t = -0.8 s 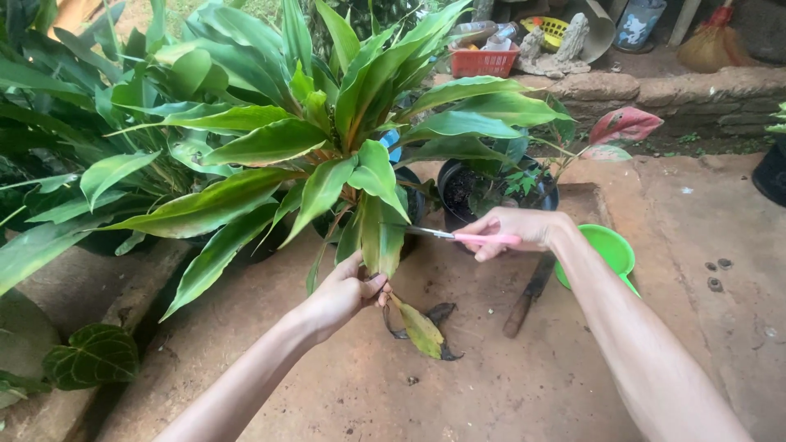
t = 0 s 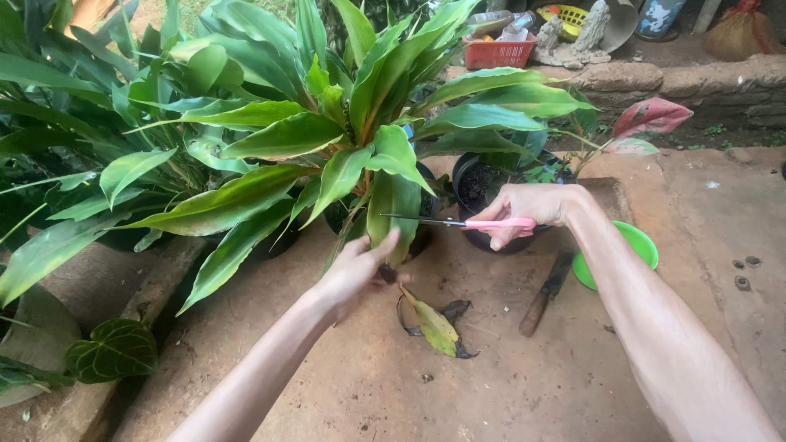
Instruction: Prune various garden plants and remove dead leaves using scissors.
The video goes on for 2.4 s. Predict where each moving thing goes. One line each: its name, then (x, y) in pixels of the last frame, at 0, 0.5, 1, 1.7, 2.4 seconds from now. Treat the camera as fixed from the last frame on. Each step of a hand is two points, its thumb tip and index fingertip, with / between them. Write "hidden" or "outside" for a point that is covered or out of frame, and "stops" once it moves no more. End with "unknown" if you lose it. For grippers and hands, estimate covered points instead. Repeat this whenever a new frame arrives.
pink-handled scissors: (470, 225) (469, 227) (465, 227) (485, 262) (453, 290)
green leaf piece with yellowed edge: (400, 241) (409, 246) (409, 249) (448, 308) (448, 326)
left hand: (395, 238)/(400, 237) (397, 231)/(412, 239) (400, 232)/(411, 243) (441, 298)/(448, 304) (444, 322)/(447, 323)
right hand: (494, 250)/(467, 232) (493, 252)/(466, 233) (488, 255)/(462, 233) (508, 279)/(482, 271) (452, 316)/(451, 302)

